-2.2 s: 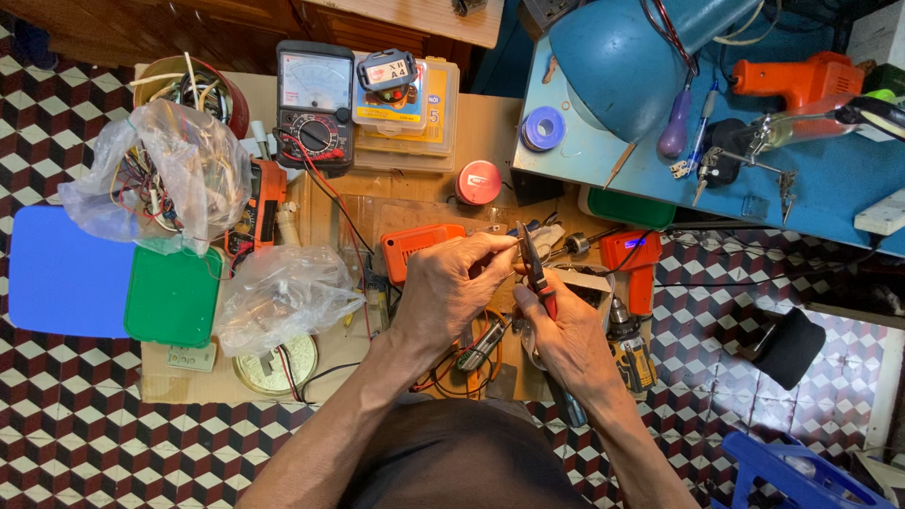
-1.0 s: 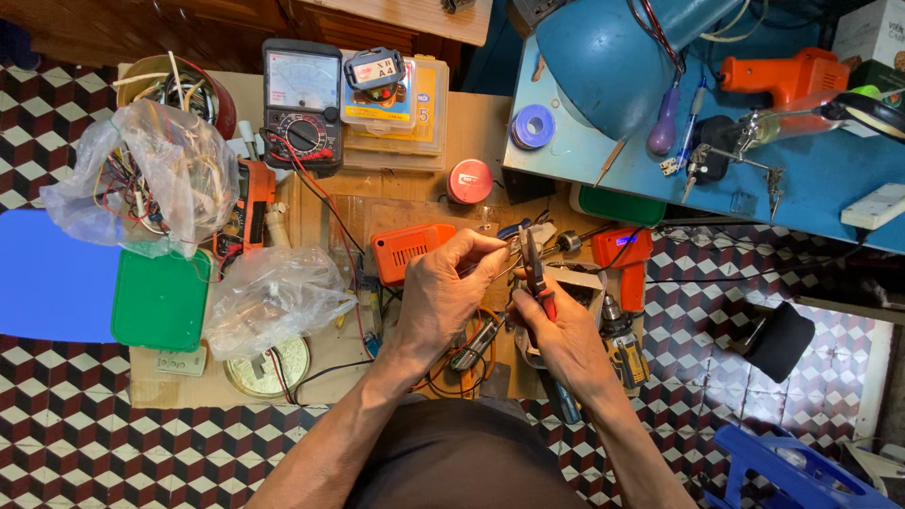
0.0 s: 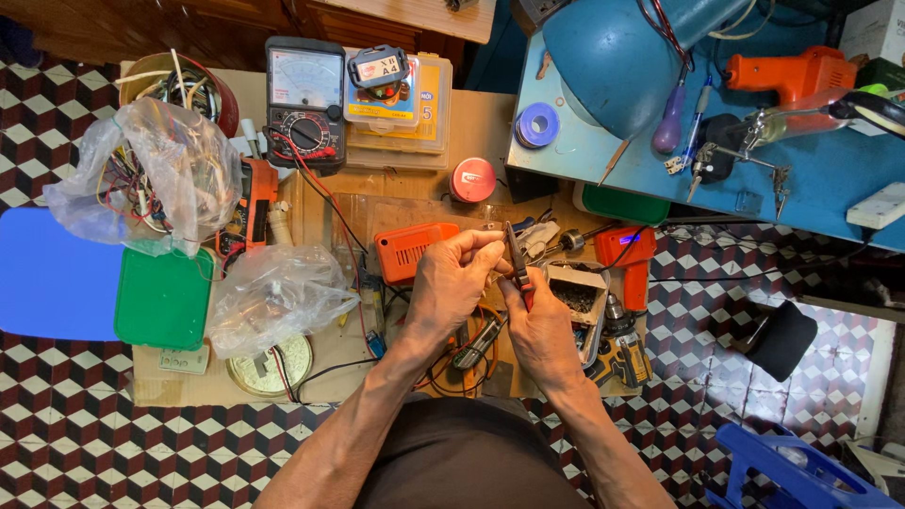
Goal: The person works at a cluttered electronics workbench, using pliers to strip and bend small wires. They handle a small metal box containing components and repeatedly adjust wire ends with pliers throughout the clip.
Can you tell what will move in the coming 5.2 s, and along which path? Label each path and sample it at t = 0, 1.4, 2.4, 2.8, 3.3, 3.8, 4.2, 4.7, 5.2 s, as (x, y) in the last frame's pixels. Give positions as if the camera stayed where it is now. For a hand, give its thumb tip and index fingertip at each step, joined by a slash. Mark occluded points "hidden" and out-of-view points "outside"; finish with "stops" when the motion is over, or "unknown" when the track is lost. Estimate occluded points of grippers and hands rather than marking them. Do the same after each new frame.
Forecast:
red and black needle-nose pliers: (520, 276) (518, 300) (523, 317) (528, 317) (576, 278) (544, 269) (542, 280) (536, 283) (534, 282)
short bent copper wire: (505, 240) (493, 235) (520, 249) (524, 249) (521, 250) (520, 237) (513, 237) (508, 235) (503, 233)
left hand: (500, 245)/(506, 236) (481, 245)/(492, 230) (509, 261)/(520, 244) (514, 262)/(523, 245) (509, 249)/(517, 239) (506, 244)/(511, 231) (503, 247)/(507, 234) (498, 244)/(503, 229) (495, 240)/(499, 224)
right hand: (504, 285)/(505, 271) (519, 293)/(490, 310) (520, 315)/(506, 352) (525, 310)/(505, 346) (554, 291)/(531, 299) (529, 279)/(527, 295) (527, 291)/(514, 314) (521, 295)/(520, 324) (522, 298)/(525, 315)

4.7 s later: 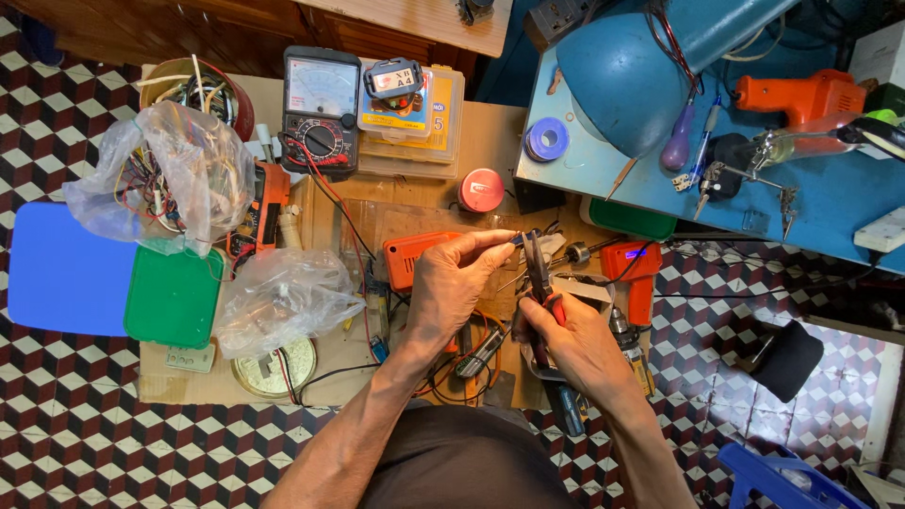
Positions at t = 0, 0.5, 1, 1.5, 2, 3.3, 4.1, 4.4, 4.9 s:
red and black needle-nose pliers: (543, 290) (541, 289) (543, 289) (550, 303) (568, 339) (579, 347) (581, 330) (572, 306) (548, 304)
short bent copper wire: (516, 242) (511, 240) (513, 242) (531, 253) (553, 313) (569, 323) (573, 311) (535, 261) (497, 221)
left hand: (506, 251)/(512, 236) (503, 246)/(507, 231) (501, 252)/(512, 235) (520, 264)/(521, 247) (540, 323)/(568, 306) (556, 330)/(564, 322) (564, 320)/(570, 312) (526, 271)/(525, 264) (495, 225)/(493, 223)
right hand: (528, 301)/(526, 331) (529, 305)/(531, 321) (532, 301)/(535, 303) (522, 310)/(532, 333) (541, 329)/(552, 329) (550, 328)/(563, 338) (567, 311)/(568, 316) (557, 308)/(559, 299) (534, 308)/(539, 337)

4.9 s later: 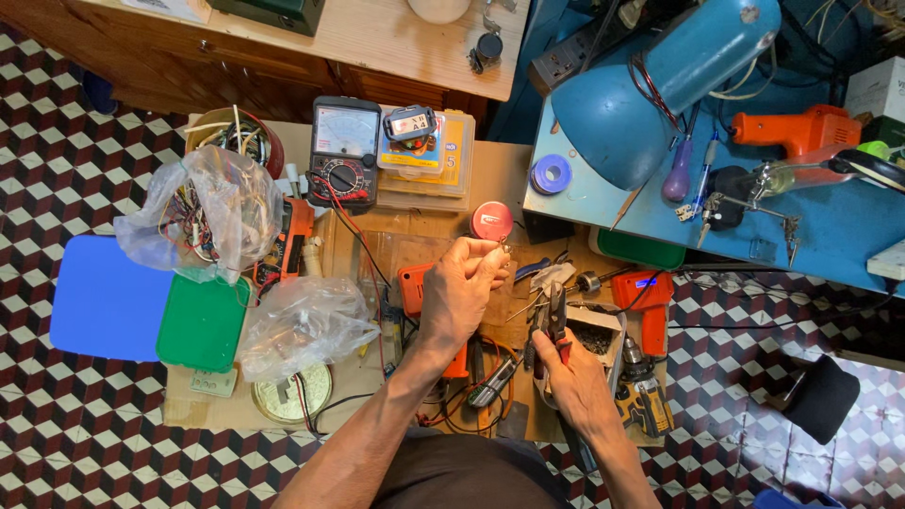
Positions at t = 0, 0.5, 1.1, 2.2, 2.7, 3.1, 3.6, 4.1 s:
red and black needle-nose pliers: (556, 329) (537, 284) (544, 290) (564, 299) (562, 284) (588, 295) (572, 318) (558, 313)
short bent copper wire: (503, 249) (506, 253) (518, 262) (502, 265) (514, 306) (514, 303) (500, 290) (512, 293)
left hand: (501, 252)/(500, 250) (502, 258)/(506, 255) (515, 266)/(521, 264) (493, 277)/(498, 272) (501, 309)/(511, 312) (476, 304)/(499, 292) (508, 306)/(517, 294) (495, 296)/(505, 284)
right hand: (542, 333)/(548, 362) (524, 292)/(522, 275) (522, 298)/(518, 286) (546, 307)/(539, 307) (526, 308)/(530, 287) (546, 301)/(558, 280) (537, 311)/(545, 297) (535, 318)/(528, 306)

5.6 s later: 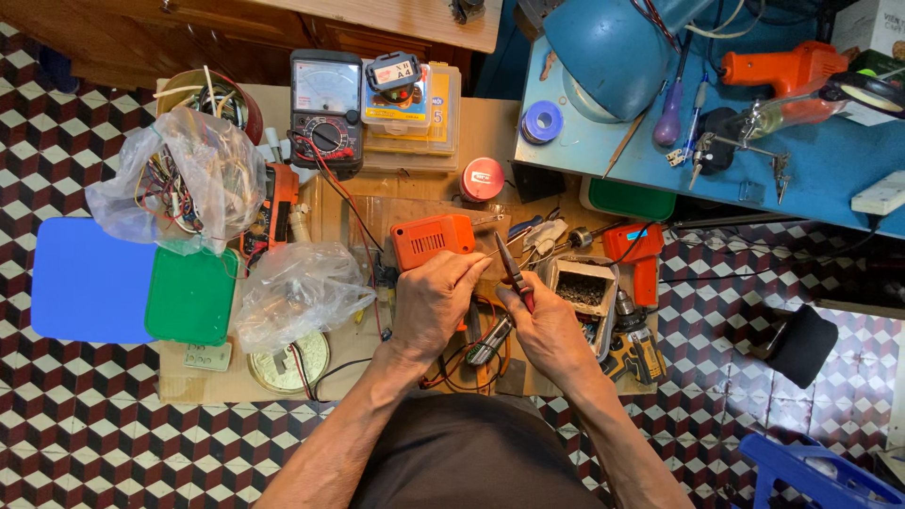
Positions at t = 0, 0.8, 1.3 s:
red and black needle-nose pliers: (516, 280) (514, 283) (581, 252)
short bent copper wire: (489, 259) (490, 258) (509, 276)
left hand: (482, 265)/(482, 255) (480, 269)/(480, 262) (482, 282)/(497, 290)
right hand: (503, 291)/(504, 298) (504, 295)/(506, 304) (552, 256)/(544, 261)

